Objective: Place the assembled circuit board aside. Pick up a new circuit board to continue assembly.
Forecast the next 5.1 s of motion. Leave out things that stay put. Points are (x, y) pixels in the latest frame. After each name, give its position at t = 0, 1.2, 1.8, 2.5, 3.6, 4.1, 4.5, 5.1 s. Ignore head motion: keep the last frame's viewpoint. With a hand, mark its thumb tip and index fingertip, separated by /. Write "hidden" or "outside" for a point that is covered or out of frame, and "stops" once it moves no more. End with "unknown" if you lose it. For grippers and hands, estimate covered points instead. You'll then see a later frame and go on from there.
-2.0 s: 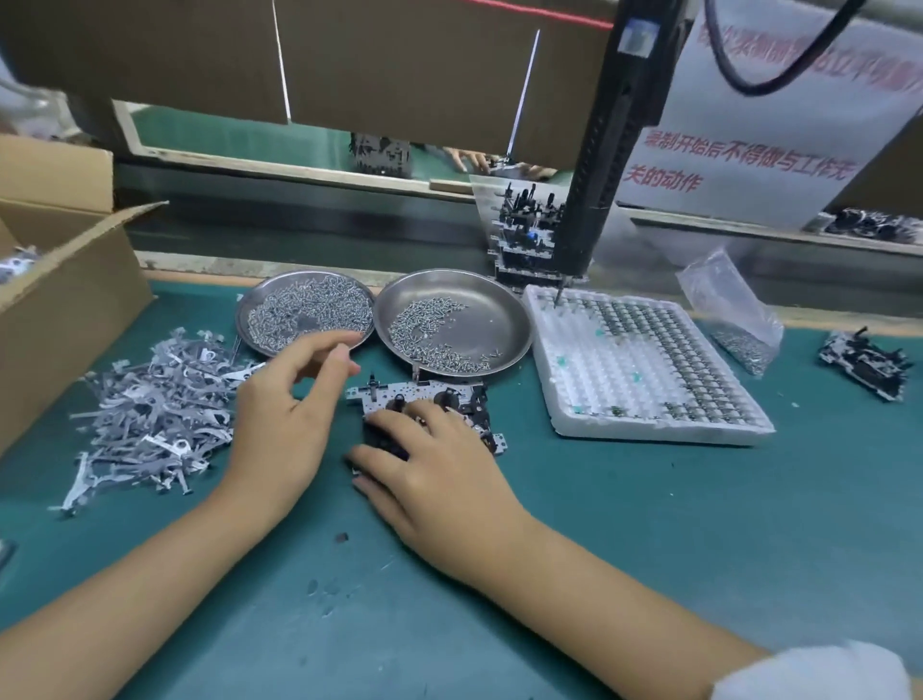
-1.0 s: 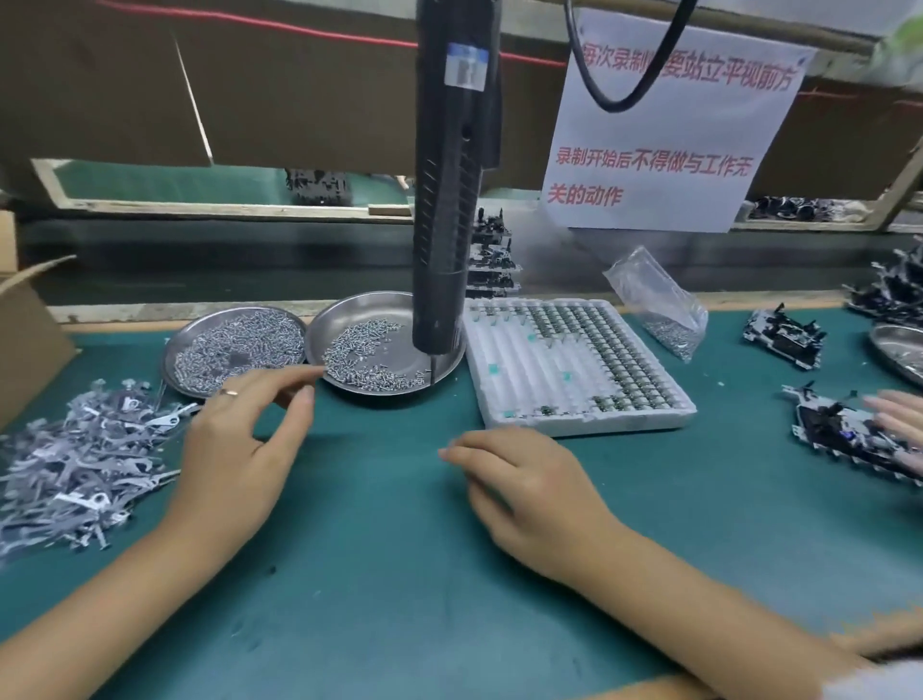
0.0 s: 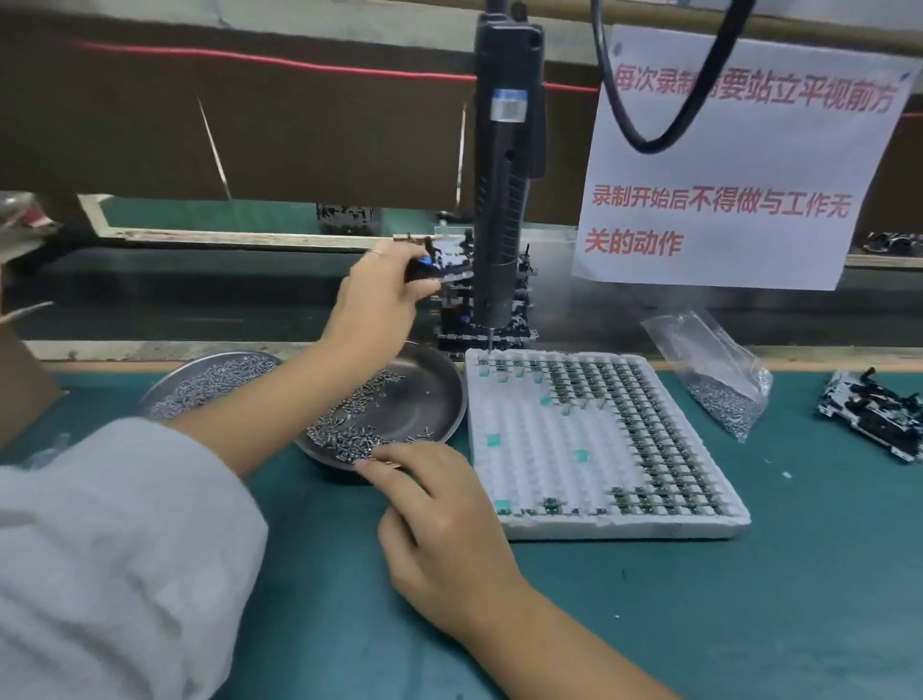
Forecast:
black and silver circuit board assembly: (450, 260) (281, 580) (252, 597) (252, 597) (252, 597) (252, 597) (256, 592) (283, 582)
small gray metal lever: hidden (134, 476) (332, 506) (310, 545) (293, 593) (305, 587) stops
left hand: (423, 273)/(414, 247) (114, 477)/(129, 465) (330, 531)/(335, 495) (309, 546)/(308, 548) (307, 585)/(297, 585) (314, 591)/(310, 587) (288, 579)/(305, 552) (214, 417)/(223, 420)
right hand: (400, 494)/(367, 453) (295, 602)/(300, 550) (328, 514)/(314, 486) (329, 540)/(309, 505) (321, 599)/(291, 578) (336, 579)/(322, 564) (351, 523)/(336, 528) (356, 511)/(337, 516)

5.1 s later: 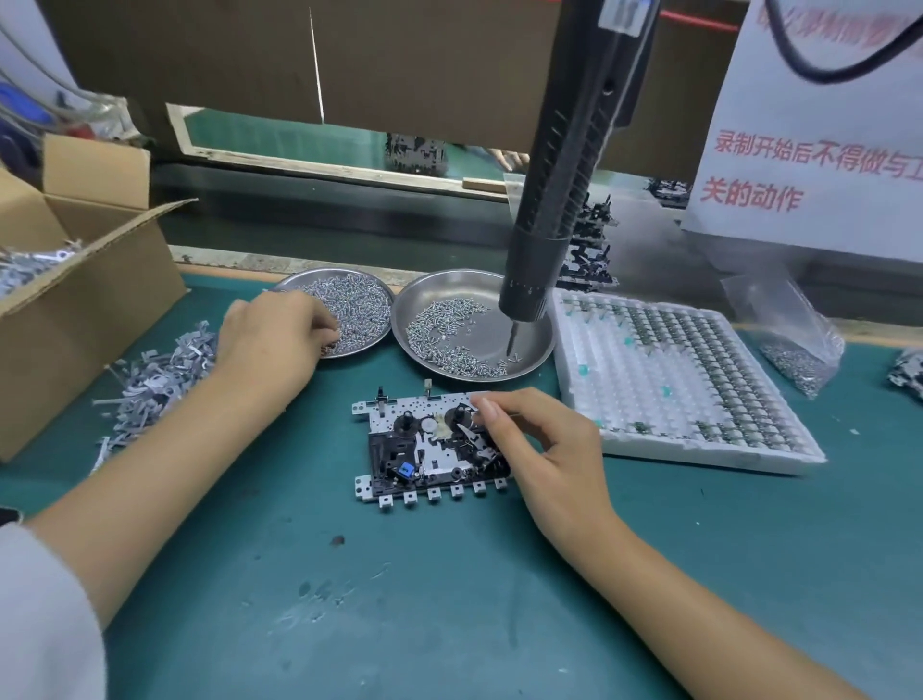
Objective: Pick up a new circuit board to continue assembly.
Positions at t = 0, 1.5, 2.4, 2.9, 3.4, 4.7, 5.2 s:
left hand: (329, 323)/(333, 327) (332, 311)/(335, 315) (361, 306)/(363, 306) (462, 349)/(472, 333) (471, 363)/(479, 339) (436, 348)/(444, 332) (432, 359)/(437, 342)
right hand: (483, 404)/(466, 407) (468, 339)/(461, 323) (493, 362)/(500, 339) (484, 361)/(487, 336) (484, 368)/(485, 341) (672, 343)/(653, 329) (681, 326)/(668, 339)

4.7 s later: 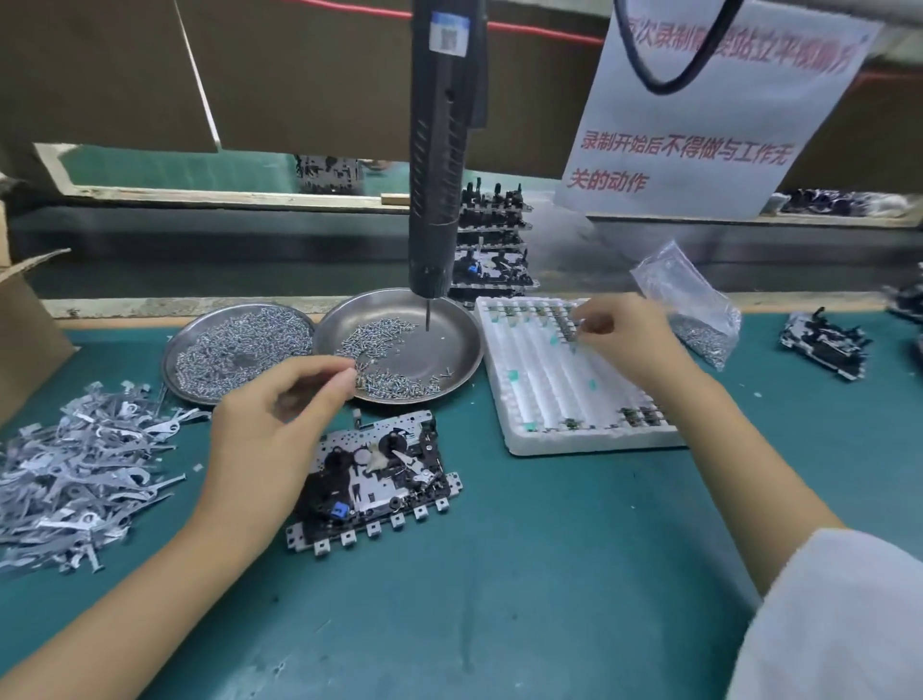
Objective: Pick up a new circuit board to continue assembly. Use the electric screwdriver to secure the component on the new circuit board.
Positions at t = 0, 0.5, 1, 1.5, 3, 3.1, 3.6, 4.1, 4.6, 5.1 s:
black electric screwdriver: (443, 123) (443, 123) (443, 123) (443, 123) (443, 123) (443, 123) (443, 123) (494, 161) (449, 220) (428, 243)
small green component: hidden (564, 326) (422, 396) (394, 404) (368, 501) (368, 502) (371, 504) (380, 496) (380, 497) (368, 504)
left hand: (355, 378)/(360, 361) (353, 389)/(355, 371) (380, 407)/(384, 384) (386, 413)/(390, 391) (334, 427)/(352, 415) (343, 428)/(356, 422) (381, 521)/(374, 470) (383, 513)/(388, 483) (385, 514)/(387, 486) (383, 516)/(378, 487)
right hand: (591, 337)/(573, 325) (597, 320)/(586, 334) (438, 409)/(424, 391) (399, 419)/(392, 387) (379, 504)/(364, 496) (381, 505)/(366, 497) (382, 509)/(367, 491) (461, 266)/(535, 197) (366, 279)/(405, 275) (350, 314)/(392, 309)

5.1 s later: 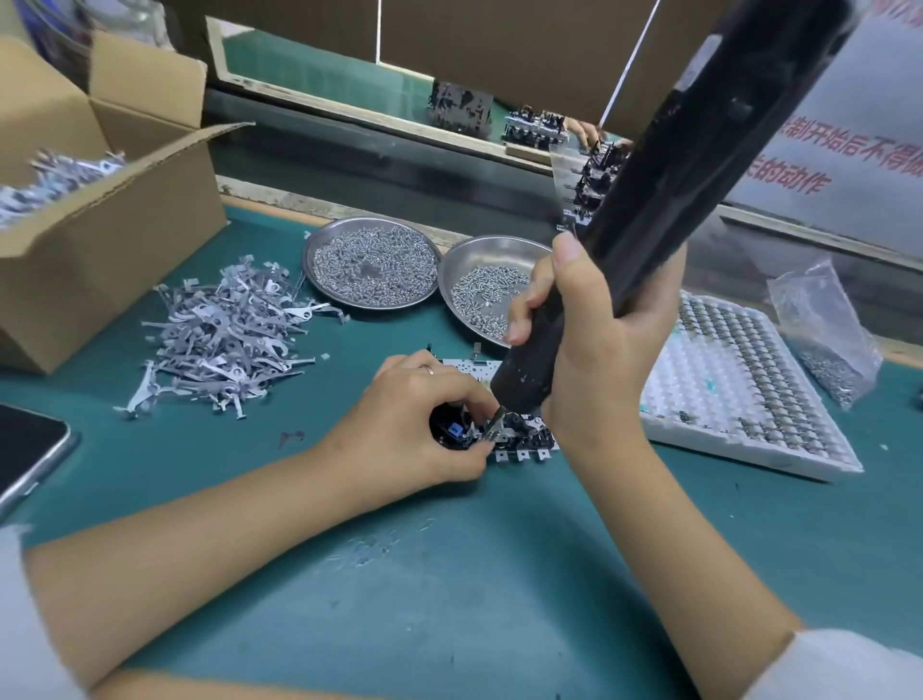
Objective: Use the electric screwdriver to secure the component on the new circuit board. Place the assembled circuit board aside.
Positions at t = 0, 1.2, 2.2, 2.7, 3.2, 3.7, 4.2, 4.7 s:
black electric screwdriver: (663, 180) (659, 196) (752, 94) stops
black and silver circuit board assembly: (483, 411) (488, 412) (715, 556) outside outside hidden hidden hidden
black and silver circuit board assembly: hidden hidden (620, 238) (620, 238) (620, 238) (585, 189) (470, 393) (452, 391)
left hand: (496, 447)/(506, 418) (493, 444)/(503, 417) (424, 312)/(451, 311) (467, 309)/(491, 293) unknown
right hand: (556, 237)/(595, 243) (559, 246)/(598, 240) (658, 592)/(650, 572) (577, 420)/(559, 398) (532, 380)/(505, 342) (545, 359)/(531, 322) (490, 417)/(491, 378) (472, 436)/(467, 408)

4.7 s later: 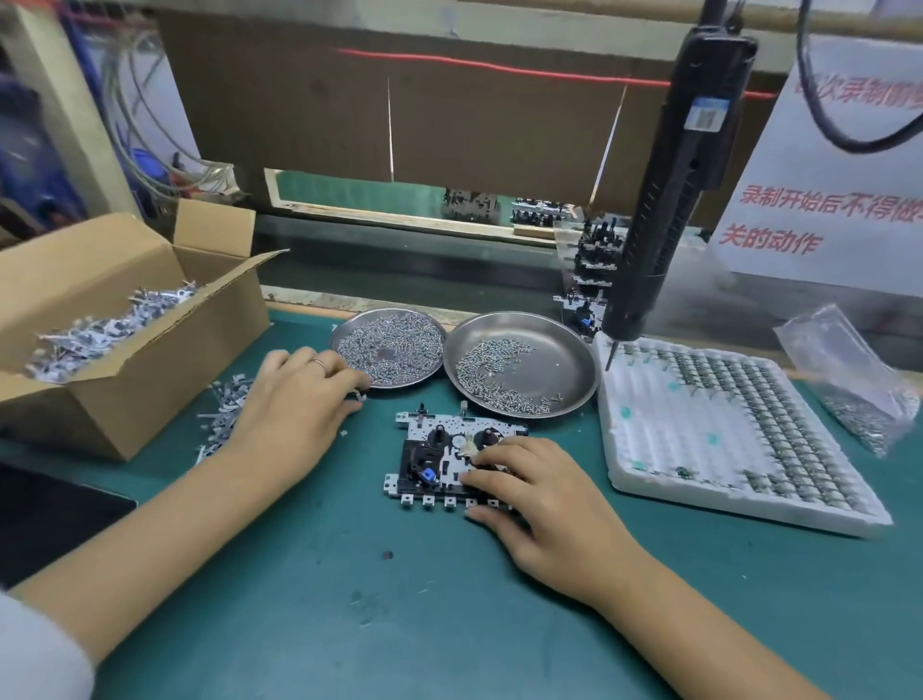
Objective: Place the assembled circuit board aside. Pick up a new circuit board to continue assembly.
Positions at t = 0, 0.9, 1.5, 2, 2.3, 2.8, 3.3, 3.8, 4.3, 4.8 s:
small gray metal lever: hidden hidden (433, 396) (466, 437) (454, 449) (448, 467) (459, 470) stops
left hand: (348, 406)/(353, 390) (298, 420)/(366, 378) (426, 400)/(427, 375) (465, 453)/(474, 439) (453, 461)/(464, 448) (453, 473)/(465, 456) (462, 475)/(472, 448) (455, 471)/(464, 440) (455, 480)/(467, 448) (467, 486)/(475, 446)
right hand: (471, 501)/(467, 474) (467, 502)/(466, 474) (489, 446)/(484, 406) (493, 459)/(476, 443) (484, 468)/(466, 454) (473, 488)/(462, 468) (503, 443)/(489, 438) (476, 477)/(482, 483) (483, 467)/(480, 464) (511, 433)/(498, 435)

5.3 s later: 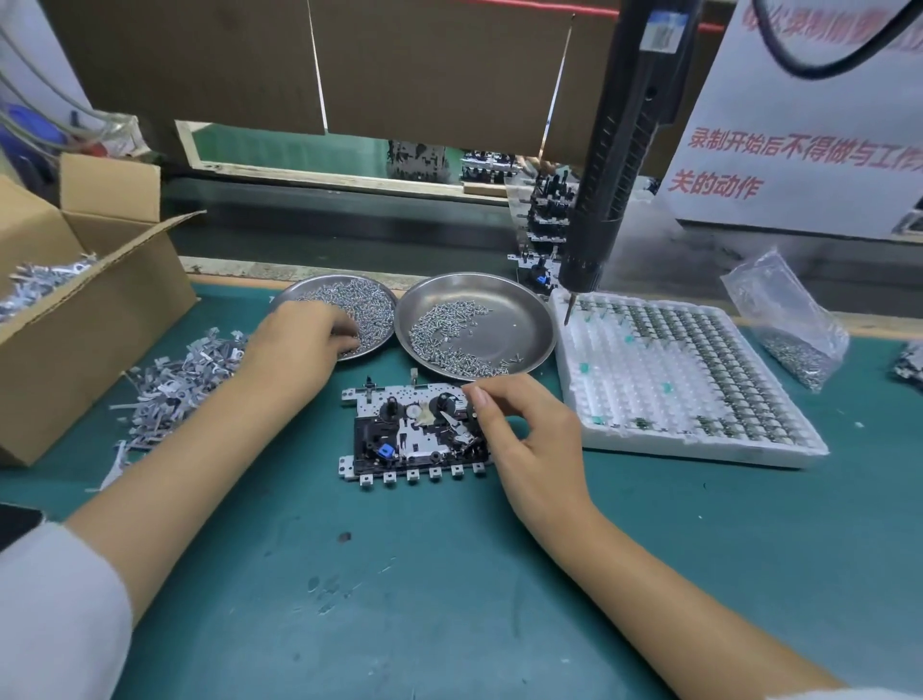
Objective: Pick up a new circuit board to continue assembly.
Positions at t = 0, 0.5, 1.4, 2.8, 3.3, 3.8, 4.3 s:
left hand: (353, 336)/(355, 326) (356, 328)/(360, 320) (425, 356)/(415, 321) (439, 376)/(440, 345) (410, 333)/(419, 317) (405, 340)/(413, 329) (406, 343)/(415, 327)
right hand: (475, 391)/(461, 395) (484, 368)/(469, 356) (457, 352)/(457, 335) (438, 367)/(453, 317) (535, 368)/(529, 376) (648, 358)/(629, 348) (617, 346)/(571, 332)

